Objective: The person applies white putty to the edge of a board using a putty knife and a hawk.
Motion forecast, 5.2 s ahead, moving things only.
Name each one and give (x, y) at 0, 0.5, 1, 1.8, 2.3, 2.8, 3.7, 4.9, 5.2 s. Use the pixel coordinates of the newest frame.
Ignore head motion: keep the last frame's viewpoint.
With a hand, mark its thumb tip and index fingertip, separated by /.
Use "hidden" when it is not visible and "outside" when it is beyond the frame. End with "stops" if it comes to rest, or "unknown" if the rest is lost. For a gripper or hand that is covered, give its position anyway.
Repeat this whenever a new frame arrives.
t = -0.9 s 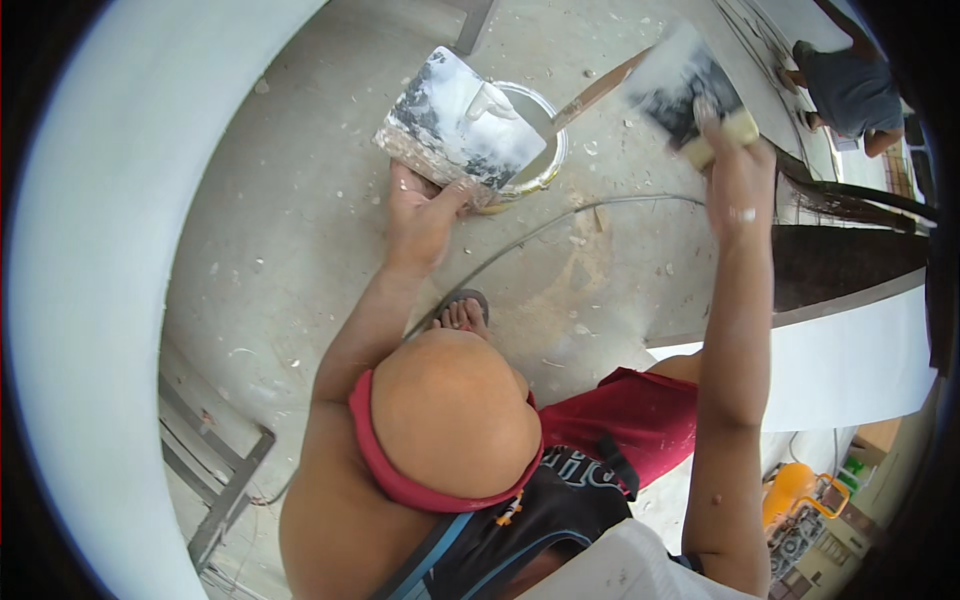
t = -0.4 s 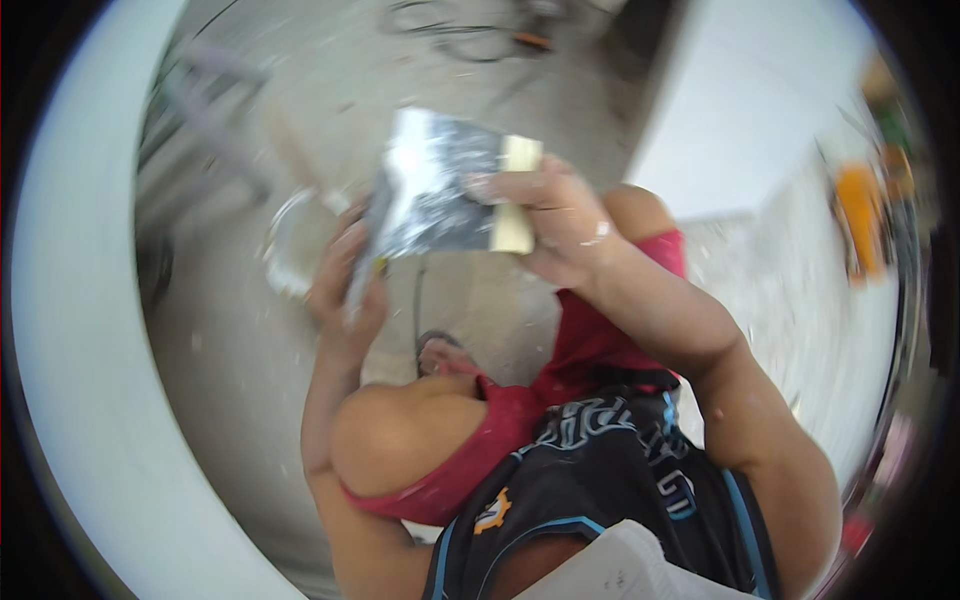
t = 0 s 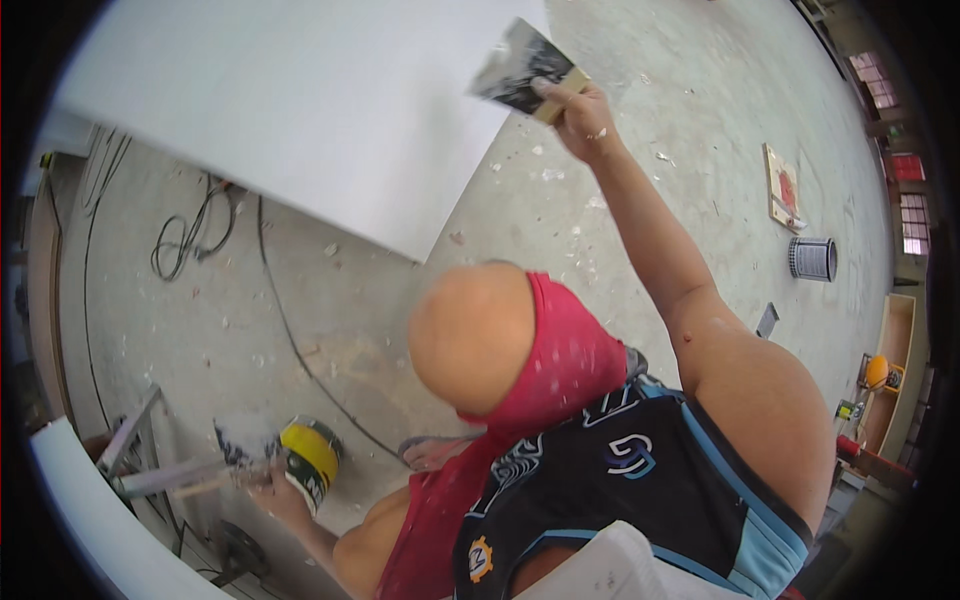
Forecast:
putty-covered wide scraper (hawk): (245, 453) (276, 470) (288, 479) (307, 432) (318, 375) (325, 363) (282, 351) (236, 391) (230, 439)
putty knife with pale yellow handle: (528, 72) (552, 41) (566, 49) (526, 98) (468, 175) (424, 253) (479, 194) (535, 99) (543, 86)
left hand: (273, 466)/(261, 466) (293, 498)/(260, 481) (309, 505)/(277, 490) (310, 463)/(293, 441) (324, 414)/(313, 391) (338, 394)/(326, 372) (298, 384)/(284, 339) (249, 425)/(230, 396) (246, 470)/(226, 444)
right hand: (540, 85)/(539, 69) (553, 49)/(552, 48) (565, 48)/(559, 41) (530, 104)/(527, 103) (476, 192)/(465, 176) (436, 270)/(425, 253) (502, 214)/(481, 188) (568, 59)/(566, 57) (546, 80)/(544, 78)

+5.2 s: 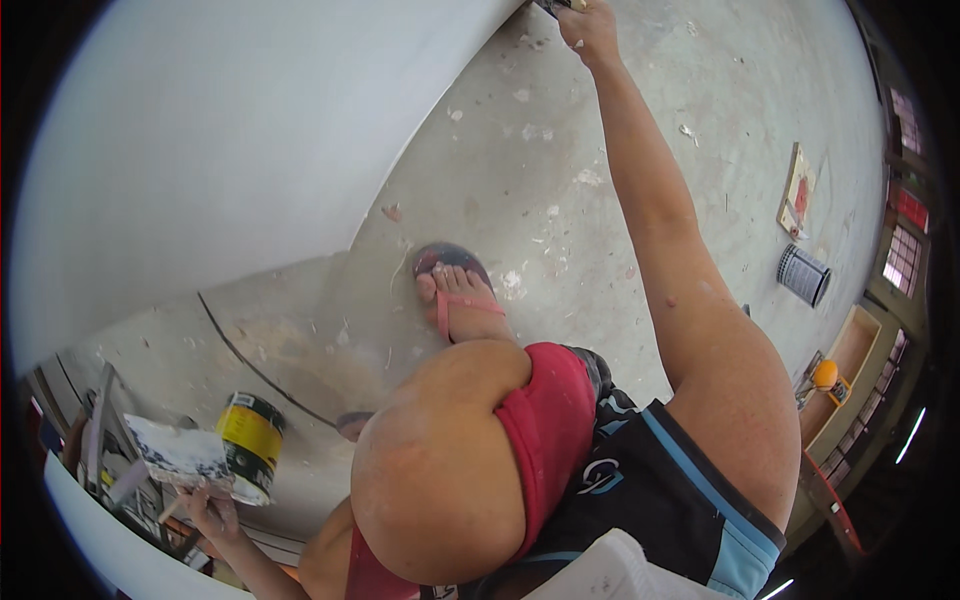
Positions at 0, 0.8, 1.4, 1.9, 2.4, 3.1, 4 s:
putty-covered wide scraper (hawk): (182, 456) (233, 485) (250, 434) (219, 459) (216, 414) (241, 410) (205, 518)
putty knife with pale yellow handle: (552, 4) (397, 185) (279, 329) (287, 366) (297, 342) (314, 307) (227, 505)
left hand: (204, 487)/(180, 457) (253, 509)/(226, 486) (271, 471)/(247, 431) (249, 482)/(221, 456) (237, 444)/(215, 418) (262, 445)/(239, 411) (228, 521)/(207, 515)
right hand: outside (406, 205)/(402, 193) (295, 344)/(286, 331) (334, 345)/(289, 369) outside (355, 307)/(316, 299) (217, 492)/(217, 509)

